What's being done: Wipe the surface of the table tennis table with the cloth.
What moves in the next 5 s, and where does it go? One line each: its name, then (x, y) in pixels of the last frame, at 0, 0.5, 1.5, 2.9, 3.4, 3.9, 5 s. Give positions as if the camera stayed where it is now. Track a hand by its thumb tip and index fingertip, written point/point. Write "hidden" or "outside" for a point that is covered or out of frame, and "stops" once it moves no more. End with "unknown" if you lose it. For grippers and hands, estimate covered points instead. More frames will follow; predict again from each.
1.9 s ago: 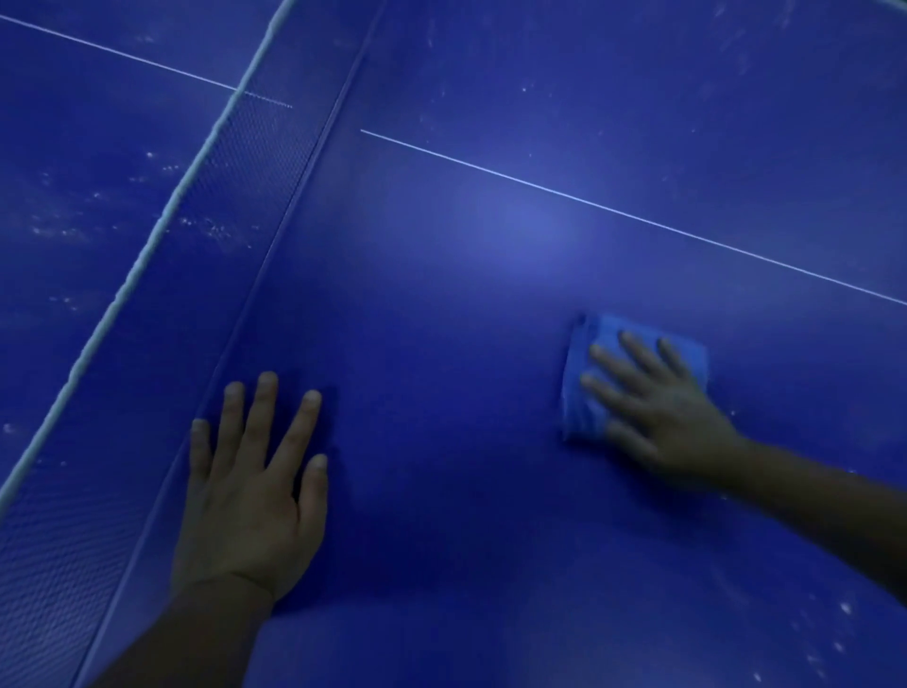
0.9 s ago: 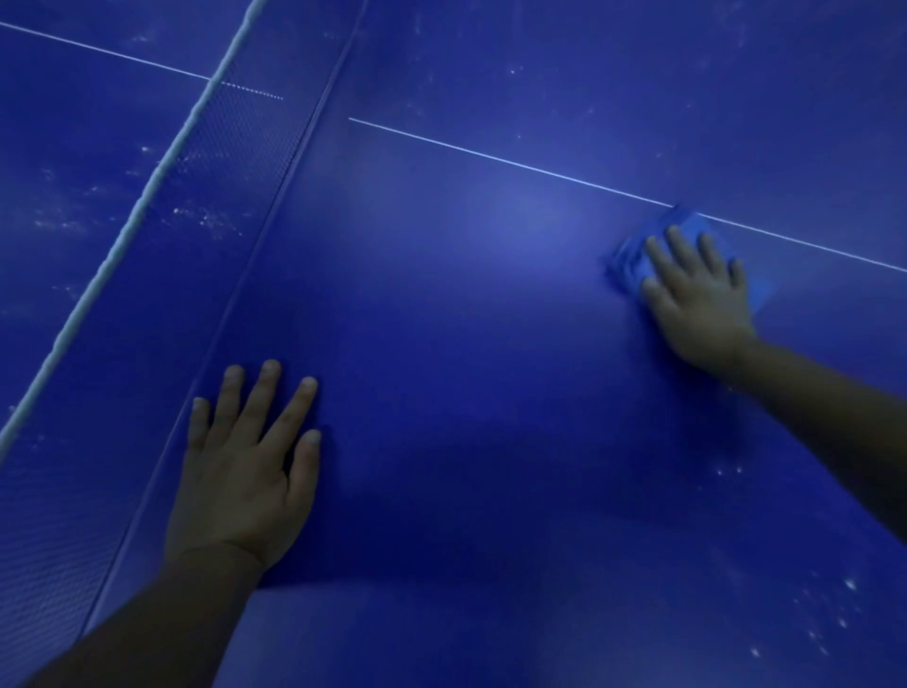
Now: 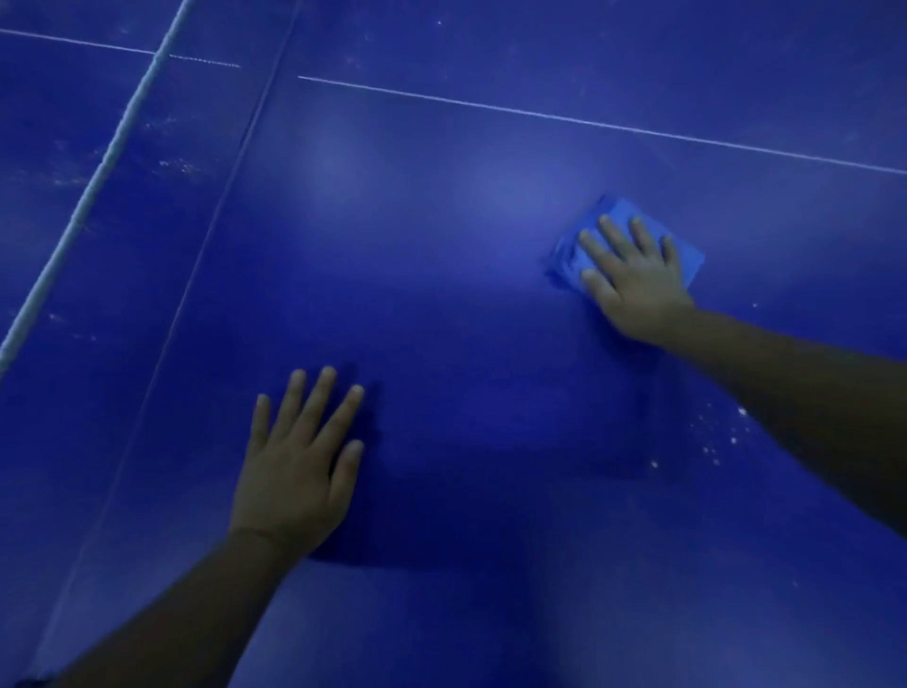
folded blue cloth: (624, 257) (644, 320) (679, 650) (606, 676) (623, 609) (696, 452) (803, 272)
left hand: (355, 440)/(350, 388) (361, 478)/(358, 425) (366, 479)/(365, 421) (365, 480)/(364, 421) (363, 481)/(365, 420) (364, 480)/(364, 422) (474, 309)/(439, 270)
right hand: (587, 267)/(585, 230) (598, 328)/(604, 290) (615, 633)/(638, 577) (543, 668)/(567, 606) (569, 616)/(581, 555) (654, 462)/(655, 410) (764, 248)/(789, 226)

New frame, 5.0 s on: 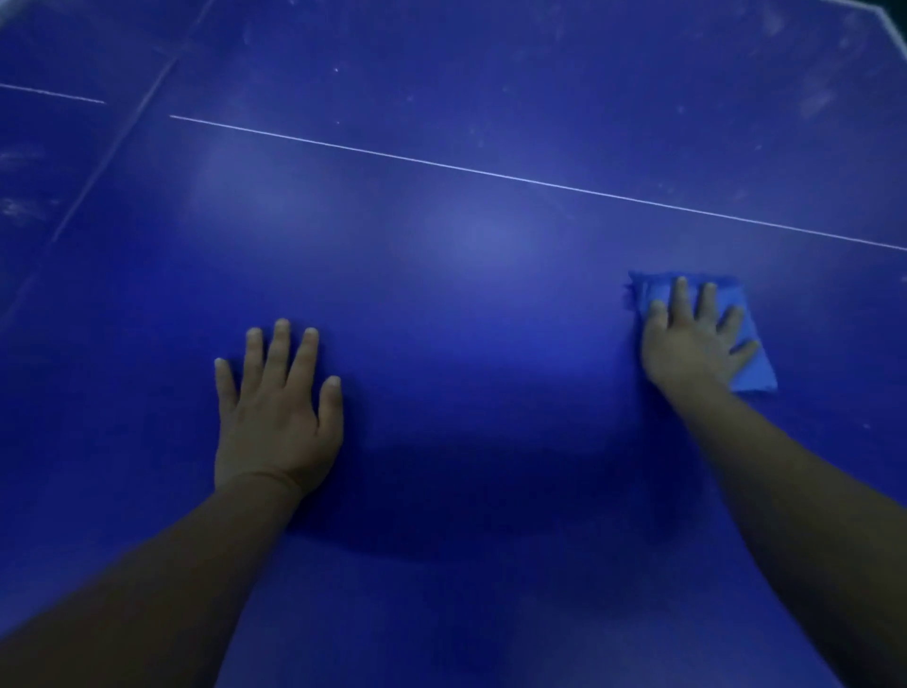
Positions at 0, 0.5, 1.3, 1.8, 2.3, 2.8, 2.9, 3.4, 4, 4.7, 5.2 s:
folded blue cloth: (701, 331) (650, 304) (476, 221) (500, 234) (567, 250) (656, 235) (680, 248) (628, 263) (657, 365) (685, 409) (706, 423)
left hand: (330, 377)/(302, 330) (328, 376)/(304, 328) (329, 382)/(305, 338) (331, 381)/(306, 339) (330, 381)/(305, 342) (331, 380)/(306, 338) (333, 378)/(307, 334) (331, 378)/(306, 333) (331, 378)/(305, 332) (335, 382)/(305, 333) (349, 523)/(331, 441)
right hand: (661, 305)/(686, 282) (606, 286)/(632, 258) (438, 230)/(446, 197) (460, 244)/(474, 213) (531, 263)/(533, 232) (617, 232)/(631, 204) (645, 237)/(661, 211) (581, 251)/(596, 220) (612, 392)/(606, 352) (643, 435)/(628, 385) (659, 433)/(656, 383)

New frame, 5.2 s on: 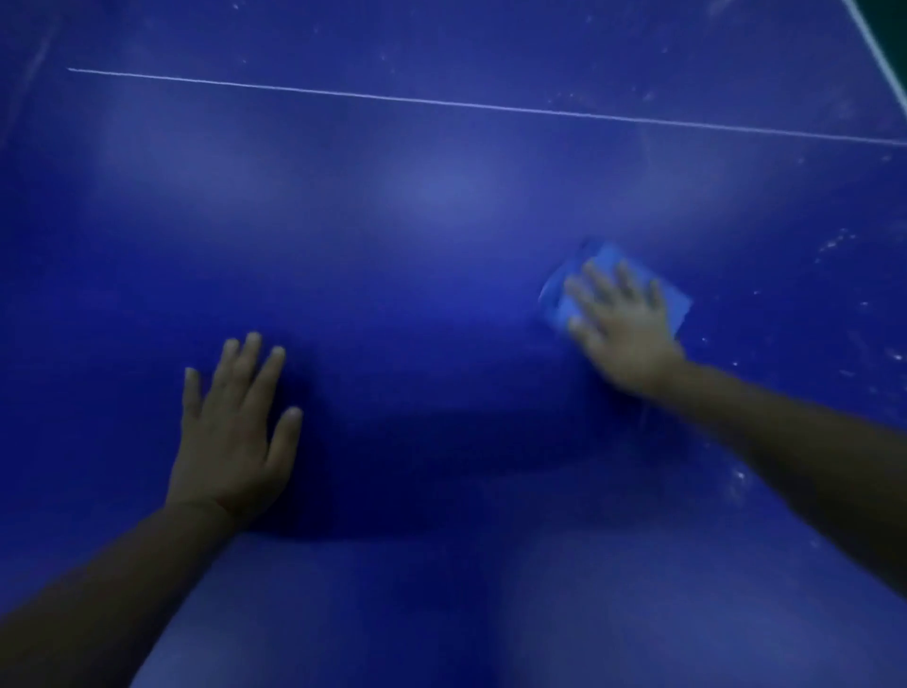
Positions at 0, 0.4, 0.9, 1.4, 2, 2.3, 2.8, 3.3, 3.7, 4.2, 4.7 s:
folded blue cloth: (612, 301) (575, 468) (579, 545) (549, 626) outside (488, 655) (544, 639) (557, 582) (749, 636) (897, 603) (885, 649)
left hand: (293, 409)/(273, 351) (307, 480)/(296, 422) (304, 482)/(297, 424) (305, 484)/(303, 417) (311, 484)/(313, 424) (310, 480)/(309, 423) (311, 481)/(311, 422) (321, 492)/(308, 426) (524, 673)/(480, 577) (530, 673)/(496, 588) (531, 669)/(497, 584)
right hand: (572, 315)/(571, 275) (541, 512)/(516, 462) (549, 591)/(520, 538) (501, 660)/(493, 592) (638, 665)/(669, 611) (428, 670)/(452, 602) (481, 636)/(511, 575) (499, 593)/(520, 532) (697, 606)/(729, 565) (855, 561)/(890, 537) (840, 628)/(850, 577)

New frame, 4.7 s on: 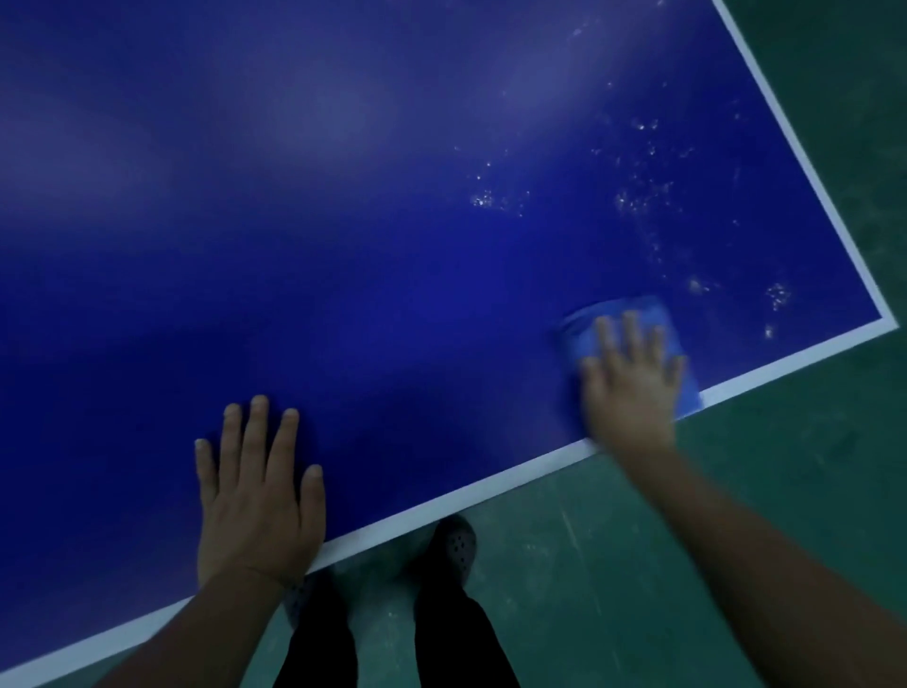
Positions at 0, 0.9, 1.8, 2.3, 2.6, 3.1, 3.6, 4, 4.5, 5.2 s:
folded blue cloth: (629, 365) (429, 371) (496, 190) (507, 299) (590, 310) (625, 339) (487, 246) (373, 192) (398, 122) (488, 65)
left hand: (312, 464)/(283, 413) (308, 463)/(284, 413) (310, 460)/(288, 417) (310, 467)/(286, 419) (310, 467)/(285, 418) (310, 465)/(284, 414) (310, 428)/(284, 386) (313, 252)/(276, 222) (321, 244)/(294, 223) (304, 147)/(275, 136)
right hand: (593, 361)/(607, 322) (397, 413)/(380, 368) (455, 189)/(467, 150) (474, 327)/(469, 282) (553, 314)/(562, 274) (587, 333)/(603, 298) (455, 277)/(443, 243) (358, 234)/(329, 204) (377, 154)/(356, 128) (447, 67)/(451, 37)

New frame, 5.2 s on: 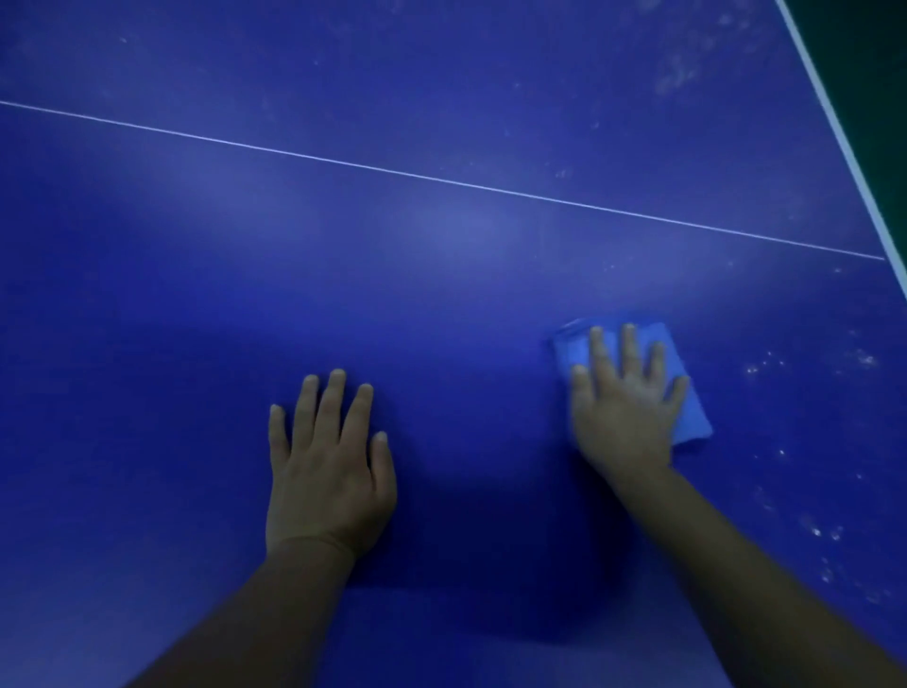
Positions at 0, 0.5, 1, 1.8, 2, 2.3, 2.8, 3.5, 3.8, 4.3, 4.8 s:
folded blue cloth: (631, 386) (640, 279) (697, 303) (709, 255) (547, 247) (718, 252) (710, 250) (706, 489) (748, 407) (779, 538) outside
left hand: (378, 433)/(360, 389) (379, 434)/(365, 388) (382, 433)/(367, 389) (381, 437)/(365, 390) (383, 437)/(366, 391) (383, 435)/(365, 392) (388, 432)/(369, 389) (393, 431)/(370, 380) (392, 436)/(368, 384) outside/(437, 654) outside
right hand: (581, 373)/(598, 333) (607, 262)/(627, 234) (662, 279)/(685, 258) (678, 226)/(704, 214) (512, 249)/(521, 215) (682, 231)/(702, 207) (679, 242)/(683, 213) (660, 527)/(639, 471) (704, 399)/(703, 355) (732, 523)/(736, 465) outside

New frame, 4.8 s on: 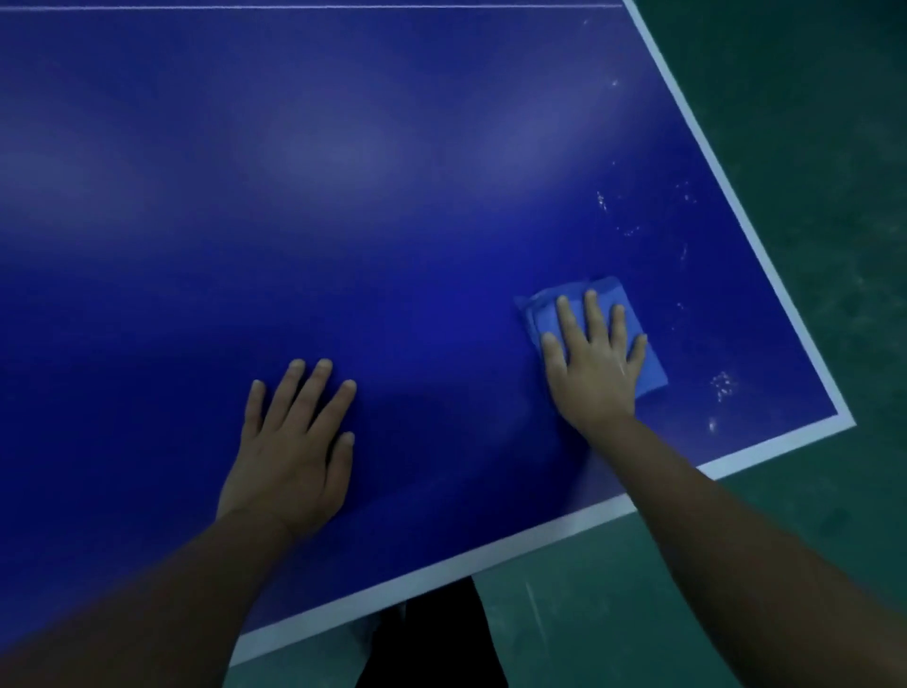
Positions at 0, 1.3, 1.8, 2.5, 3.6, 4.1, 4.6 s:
folded blue cloth: (594, 340) (602, 426) (578, 430) (773, 350) (801, 320) (794, 317) (818, 416)
left hand: (347, 432)/(343, 384) (341, 430)/(341, 384) (343, 431)/(338, 382) (586, 490)/(542, 446) (592, 479)/(538, 437) stops
right hand: (550, 332)/(563, 294) (560, 437)/(566, 391) (535, 447)/(536, 400) (738, 344)/(745, 308) (783, 317)/(777, 295) (774, 320)/(758, 294) (801, 424)/(780, 398)

